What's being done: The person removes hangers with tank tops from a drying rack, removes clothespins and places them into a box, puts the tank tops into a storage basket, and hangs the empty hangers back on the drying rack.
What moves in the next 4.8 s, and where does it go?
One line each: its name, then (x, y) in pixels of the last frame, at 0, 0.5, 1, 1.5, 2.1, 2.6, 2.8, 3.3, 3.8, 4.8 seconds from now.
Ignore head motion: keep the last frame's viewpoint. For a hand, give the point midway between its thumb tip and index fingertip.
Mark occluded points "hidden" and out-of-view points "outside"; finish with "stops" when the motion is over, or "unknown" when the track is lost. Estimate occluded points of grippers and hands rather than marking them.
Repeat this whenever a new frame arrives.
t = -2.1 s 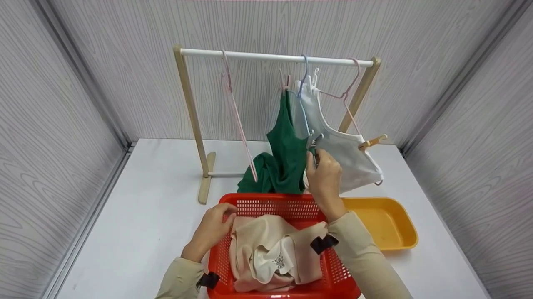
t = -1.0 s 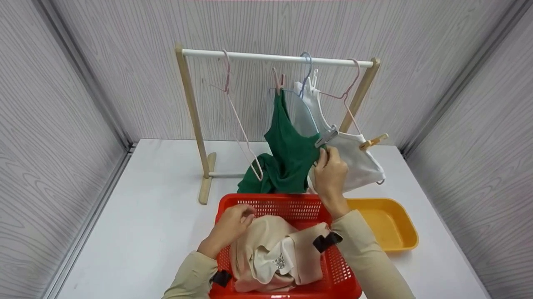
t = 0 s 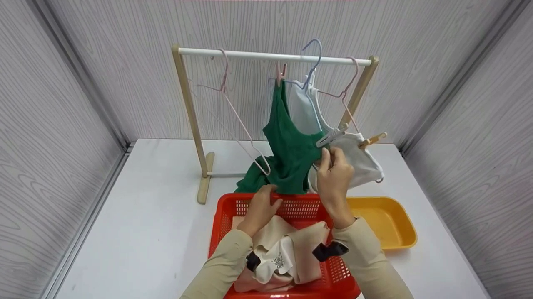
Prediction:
blue wire hanger: (306, 93) (306, 94) (312, 96) (320, 97) (327, 101) (324, 107) (322, 108) (319, 108) (320, 109) (326, 110)
green tank top: (288, 150) (289, 152) (293, 152) (297, 154) (301, 161) (300, 169) (299, 170) (297, 171) (298, 171) (302, 169)
gray clothespin: (331, 136) (332, 140) (337, 141) (345, 145) (350, 151) (348, 155) (347, 156) (346, 155) (346, 156) (352, 158)
pink clothespin: (281, 74) (280, 74) (286, 74) (294, 74) (302, 77) (298, 82) (296, 83) (291, 83) (293, 83) (299, 82)
left hand: (276, 188) (283, 183) (274, 176) (272, 166) (294, 185) (293, 212) (282, 201) (268, 190) (268, 190) (275, 170)
right hand: (320, 146) (321, 149) (325, 150) (332, 152) (339, 159) (337, 163) (337, 163) (335, 163) (336, 163) (340, 165)

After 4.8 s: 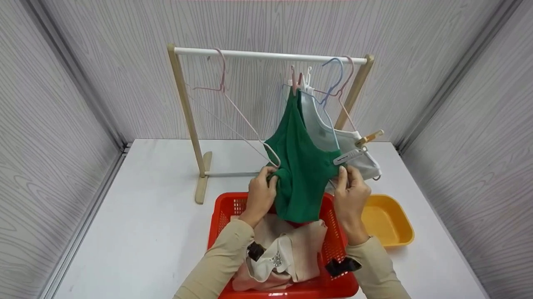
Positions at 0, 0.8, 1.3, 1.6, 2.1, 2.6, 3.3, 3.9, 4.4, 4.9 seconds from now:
blue wire hanger: (323, 109) (318, 114) (318, 115) (317, 115) (317, 115) (317, 118) (314, 123) (305, 135) (306, 137) (309, 141)
green tank top: (300, 168) (297, 179) (297, 180) (296, 181) (296, 181) (297, 182) (298, 185) (291, 196) stops
gray clothespin: (349, 156) (346, 160) (346, 161) (346, 160) (348, 161) (353, 162) (357, 164) (352, 170) (355, 172) (358, 175)
pink clothespin: (296, 81) (290, 89) (291, 89) (289, 90) (287, 90) (281, 92) (272, 98) (258, 117) (258, 120) (258, 123)
left hand: (272, 169) (292, 207) (271, 194) (264, 190) (261, 185) (265, 179) (290, 185) (284, 228) (283, 231) (282, 206)
right hand: (337, 163) (336, 167) (337, 167) (336, 167) (338, 168) (344, 169) (348, 171) (344, 177) (345, 179) (350, 182)

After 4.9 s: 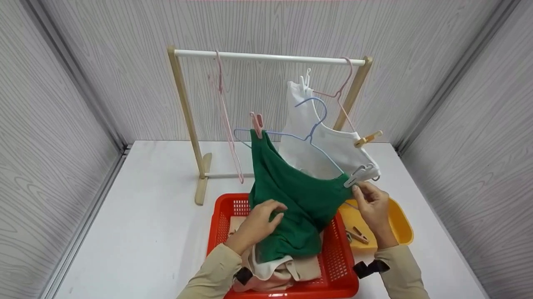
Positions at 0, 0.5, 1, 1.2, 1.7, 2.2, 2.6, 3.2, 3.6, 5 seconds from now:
blue wire hanger: (308, 142) (310, 150) (309, 158) (307, 160) (298, 171) (295, 179) stops
green tank top: (293, 200) (296, 206) (294, 211) (294, 212) (291, 217) stops
gray clothespin: (357, 176) (360, 181) (363, 185) (363, 187) (357, 191) (355, 194) (355, 192) (353, 189) (353, 188) (353, 194)
pink clothespin: (257, 125) (255, 134) (251, 145) (250, 149) (239, 167) (233, 179) (235, 182) stops
left hand: (281, 207) (272, 189) (247, 179) (239, 176) (228, 174) (231, 183) (233, 186) stops
right hand: (349, 183) (352, 188) (355, 193) (355, 194) (349, 198) (348, 200) (349, 200) (347, 193) (345, 188) (346, 192)

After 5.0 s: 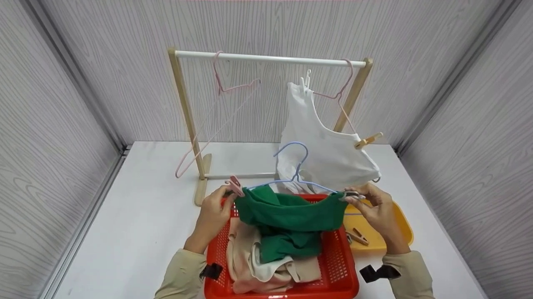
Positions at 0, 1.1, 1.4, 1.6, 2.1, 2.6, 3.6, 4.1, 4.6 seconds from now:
gray clothespin: (353, 196) (360, 198) (364, 203) (364, 210) (368, 218) (369, 223) (371, 236) stops
right hand: (346, 194) (354, 194) (355, 201) (356, 206) (360, 214) (361, 219) (368, 231) (369, 230) (366, 222)

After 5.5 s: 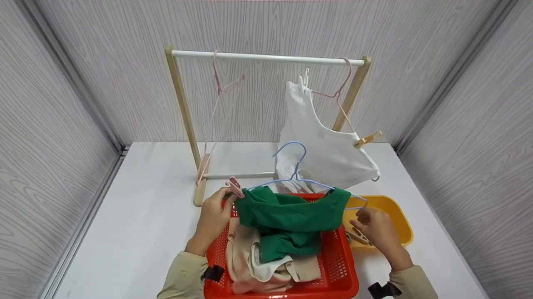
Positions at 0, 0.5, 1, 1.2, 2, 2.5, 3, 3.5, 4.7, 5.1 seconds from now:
blue wire hanger: (294, 179) (296, 179) (296, 179) (296, 180) (297, 181) (299, 182) stops
green tank top: (289, 219) (290, 219) (289, 220) (287, 220) (281, 225) (279, 231) (277, 232) (276, 232) stops
right hand: (350, 216) (335, 214) (313, 210) (302, 209) (271, 203) (250, 196) (241, 185) (234, 183) (235, 188) (233, 189)

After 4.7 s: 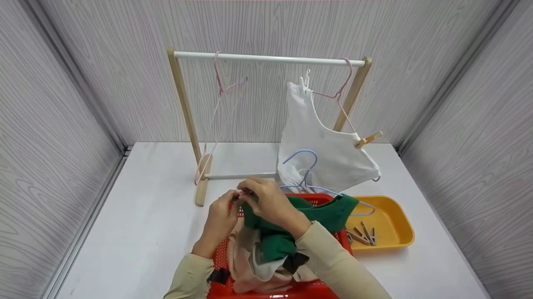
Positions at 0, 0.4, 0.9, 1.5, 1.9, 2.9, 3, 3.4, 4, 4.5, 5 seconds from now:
blue wire hanger: (303, 185) (301, 185) (300, 183) (296, 179) (294, 177) stops
green tank top: (277, 233) (275, 235) (276, 235) (278, 237) (280, 233) (286, 219) stops
pink clothespin: (242, 194) (240, 194) (244, 195) (254, 202) (263, 204) (295, 205) (299, 205) (311, 208) (337, 213) (349, 214) (356, 215)
left hand: (239, 193) (240, 192) (237, 192) (235, 190) (234, 190) stops
right hand: (236, 188) (234, 189) (237, 191) (247, 198) (257, 200) (289, 201) (294, 201) (305, 204) (332, 208) (345, 210) (352, 210)

